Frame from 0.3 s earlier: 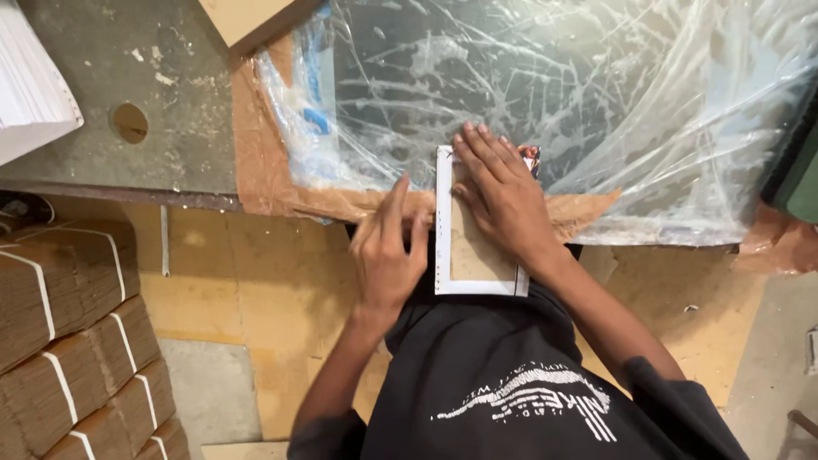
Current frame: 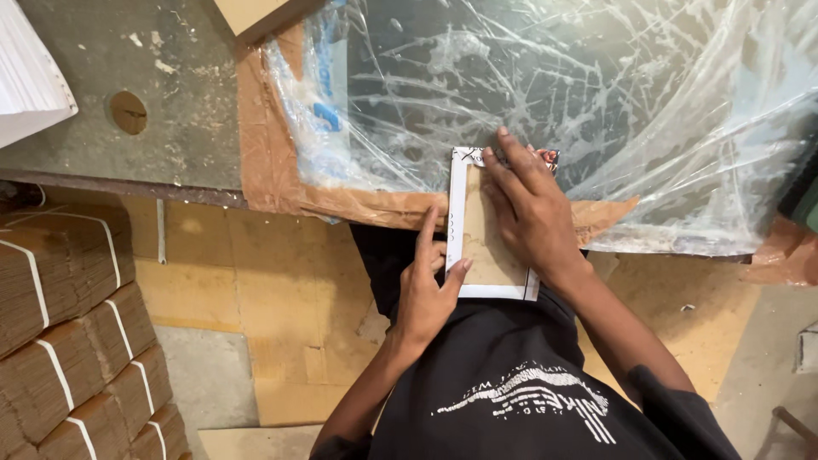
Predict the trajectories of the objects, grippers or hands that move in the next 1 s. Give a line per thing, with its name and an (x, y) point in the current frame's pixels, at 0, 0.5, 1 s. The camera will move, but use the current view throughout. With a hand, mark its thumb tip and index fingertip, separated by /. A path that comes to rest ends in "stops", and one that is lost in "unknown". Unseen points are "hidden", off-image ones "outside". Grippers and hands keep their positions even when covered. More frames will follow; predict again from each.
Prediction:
cardboard panel wrapped in white printed paper: (498, 224) (495, 220) (513, 180)
left hand: (467, 263)/(431, 206) (463, 255)/(429, 198) (471, 240)/(409, 203)
right hand: (488, 187)/(484, 152) (482, 215)/(446, 176) (550, 186)/(560, 181)

